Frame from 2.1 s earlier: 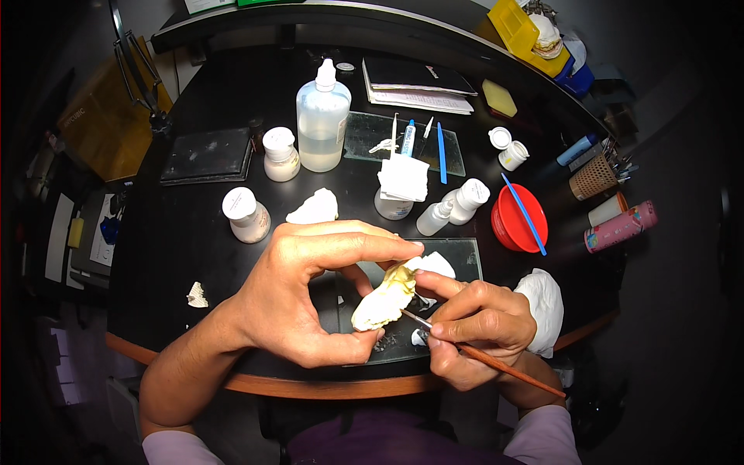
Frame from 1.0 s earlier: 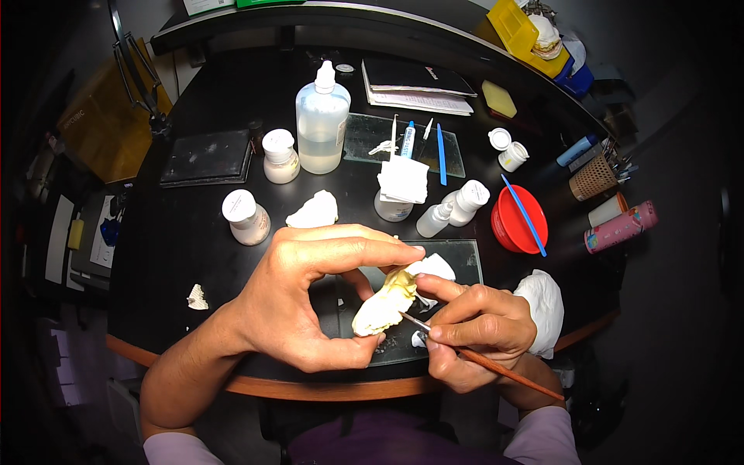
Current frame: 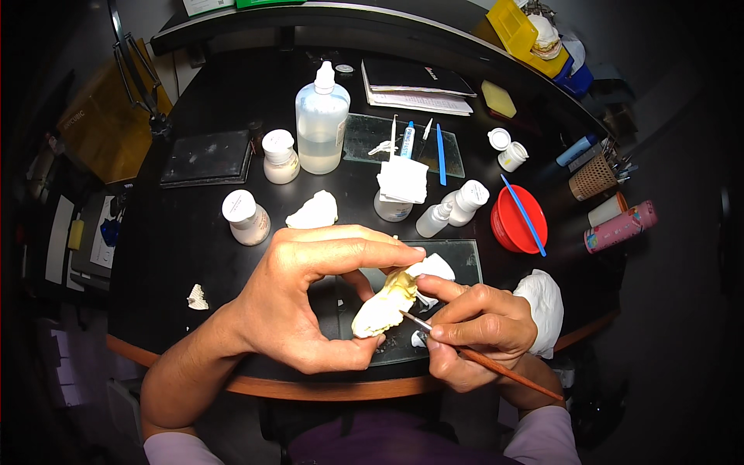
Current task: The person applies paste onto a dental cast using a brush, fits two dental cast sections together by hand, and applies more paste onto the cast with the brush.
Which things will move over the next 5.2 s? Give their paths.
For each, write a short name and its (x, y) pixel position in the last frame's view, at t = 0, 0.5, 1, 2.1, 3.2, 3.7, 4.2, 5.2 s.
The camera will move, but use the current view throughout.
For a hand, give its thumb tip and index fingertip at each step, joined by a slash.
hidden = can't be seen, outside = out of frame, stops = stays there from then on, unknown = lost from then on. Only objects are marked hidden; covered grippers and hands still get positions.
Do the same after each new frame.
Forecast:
pale yellow horseshoe-shaped dental cast: (384, 304) (385, 304) (384, 305) (383, 305) (383, 307) (389, 283) (396, 289) (427, 274)
thin brush with orange-brown handle: (482, 358) (484, 357) (481, 358) (477, 362) (482, 358) (512, 337) (480, 309) (488, 312)
right hand: (427, 338)/(432, 333) (428, 337)/(433, 332) (427, 338)/(431, 331) (421, 339)/(422, 332) (427, 335)/(433, 331) (476, 313)/(483, 302) (414, 311)/(444, 270) (431, 296)/(464, 283)

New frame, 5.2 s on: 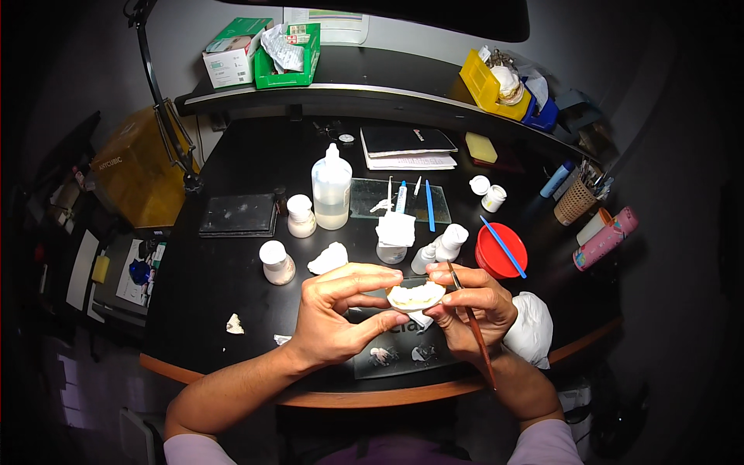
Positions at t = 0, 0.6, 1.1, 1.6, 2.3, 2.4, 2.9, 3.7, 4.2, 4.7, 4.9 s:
pale yellow horseshoe-shaped dental cast: (415, 295) (395, 265) (399, 269) (387, 256) (384, 244) (366, 243) (304, 184) (370, 256) (385, 274) stops
smaller pale yellow dental cast section: (329, 258) (329, 258) (329, 258) (329, 258) (329, 258) (329, 259) (327, 262) (423, 255) (415, 275) (419, 263) (415, 262)
thin brush with orange-brown handle: (472, 324) (522, 248) (512, 254) hidden hidden hidden (463, 266) hidden hidden hidden hidden
left hand: (400, 319)/(402, 279) (375, 281)/(377, 253) (383, 288)/(382, 258) (371, 276)/(373, 247) (389, 282)/(368, 222) (372, 266)/(360, 218) (307, 201)/(301, 165) (377, 289)/(367, 221) (382, 302)/(386, 238) (387, 303)/(382, 238) (387, 298)/(383, 239)
right hand: (421, 313)/(442, 298) (516, 230)/(520, 230) (512, 249)/(507, 242) (444, 268)/(439, 232) (399, 275)/(401, 254) (385, 271)/(384, 250) (367, 261)/(336, 253) (413, 298)/(417, 230) (410, 319)/(409, 249) (414, 292)/(414, 226) (411, 288)/(409, 227)

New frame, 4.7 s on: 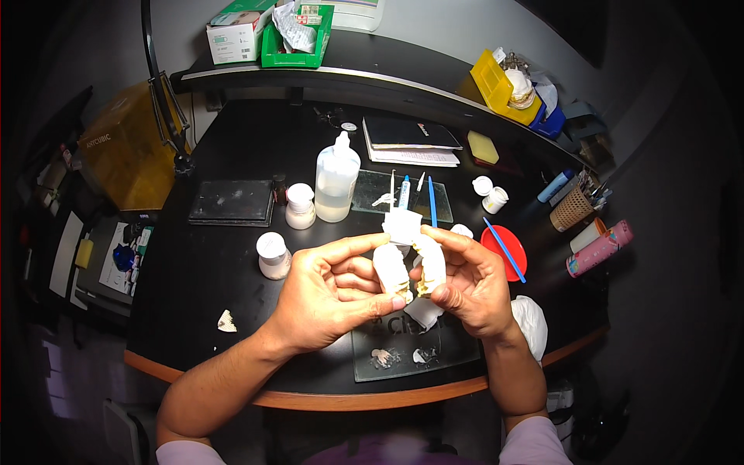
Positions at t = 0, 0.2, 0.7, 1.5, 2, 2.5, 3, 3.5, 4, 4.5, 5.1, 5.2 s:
smaller pale yellow dental cast section: (430, 265) (425, 263) (418, 267) (420, 270) (422, 272) (422, 271) (422, 272) stops
right hand: (423, 294)/(424, 225) (420, 290)/(419, 226) (424, 298)/(413, 233) (414, 305)/(415, 235) (414, 308)/(415, 238) (416, 307)/(416, 236) (414, 312)/(415, 238) (416, 316)/(415, 241) (417, 324)/(419, 245) (419, 327)/(419, 247) (417, 322)/(420, 242) (417, 321)/(421, 240)

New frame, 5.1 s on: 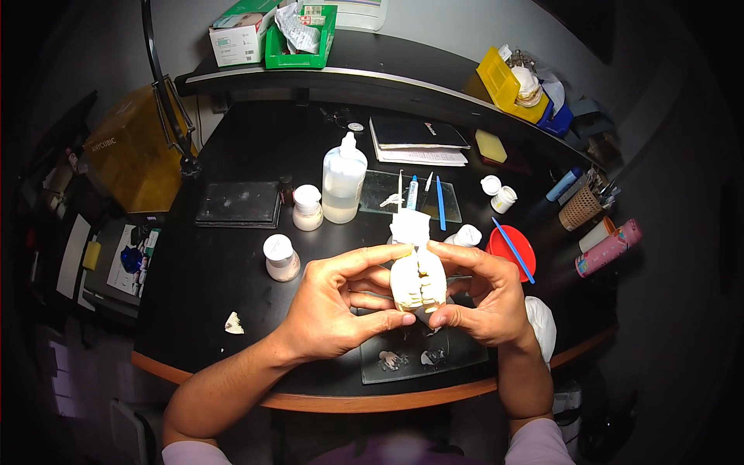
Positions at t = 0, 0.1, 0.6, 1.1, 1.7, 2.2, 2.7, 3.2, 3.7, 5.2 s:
right hand: (425, 324)/(428, 243) (424, 323)/(429, 241) (422, 324)/(428, 242) (422, 327)/(428, 242) (420, 327)/(427, 242) (424, 308)/(422, 244) (424, 303)/(419, 245) (413, 328)/(421, 249) (411, 323)/(416, 248) (421, 318)/(418, 249)

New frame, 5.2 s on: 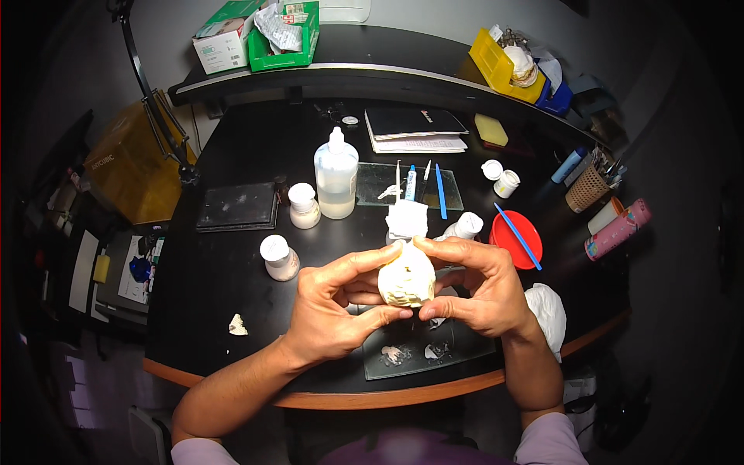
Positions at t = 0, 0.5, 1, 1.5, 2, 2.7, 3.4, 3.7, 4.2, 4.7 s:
pale yellow horseshoe-shaped dental cast: (394, 280) (394, 283) (392, 277) (393, 275) (384, 267) (370, 277) (363, 269) (361, 262) (367, 259) (378, 273)
smaller pale yellow dental cast section: (422, 277) (422, 280) (420, 274) (420, 272) (419, 266) (414, 275) (383, 299) (389, 302) stops
thin brush with orange-brown handle: (488, 263) (488, 263) (488, 263) (488, 263) (488, 263) (488, 263) (488, 263) (488, 263) (477, 256) (511, 263)
left hand: (403, 312)/(399, 243) (397, 314)/(401, 256) (401, 308)/(399, 243) (398, 306)/(396, 239) (392, 297)/(389, 234) (365, 313)/(380, 229) (363, 306)/(359, 222) (368, 298)/(360, 215) (372, 297)/(370, 224) (376, 307)/(379, 236)
right hand: (420, 313)/(414, 241) (421, 322)/(413, 247) (415, 311)/(411, 240) (415, 309)/(412, 238) (413, 299)/(417, 229) (406, 291)/(427, 253) (375, 319)/(389, 280) (408, 307)/(416, 266) (484, 276)/(489, 275) (534, 290)/(542, 288)

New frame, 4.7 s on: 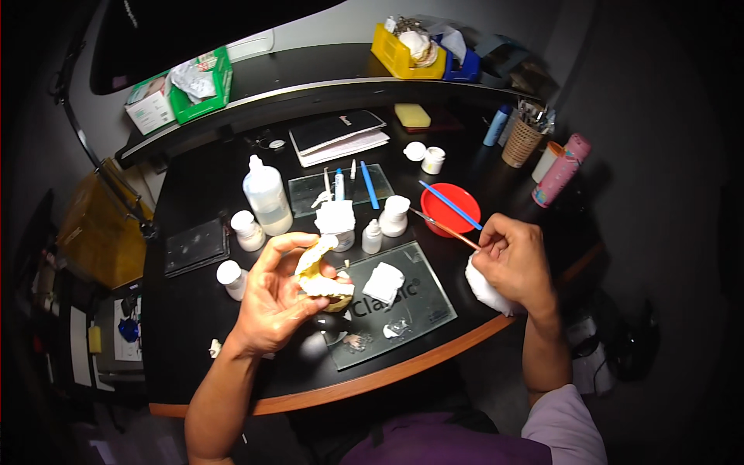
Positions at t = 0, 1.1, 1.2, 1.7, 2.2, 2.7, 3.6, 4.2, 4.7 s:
pale yellow horseshoe-shaped dental cast: (317, 271) (339, 280) (335, 282) (339, 288) (358, 294) (347, 291) (319, 300) (322, 310) (321, 291)
thin brush with orange-brown handle: (451, 231) (515, 255) (497, 245) (354, 213) (346, 238) (420, 221) (396, 278) (411, 313) (387, 354)
left hand: (324, 302)/(310, 238) (347, 312)/(336, 244) (344, 315)/(332, 242) (348, 316)/(339, 249) (323, 281)/(351, 264) (322, 290)/(338, 274) (311, 329)/(319, 259) (319, 336)/(334, 277) (315, 317)/(322, 257)
right hand: (481, 251)/(489, 246) (556, 281)/(548, 281) (538, 269)/(523, 266) (354, 255)/(362, 226) (356, 270)/(363, 256) (417, 210)/(450, 217) (384, 288)/(371, 277) (372, 318)/(372, 306) (351, 350)/(346, 341)

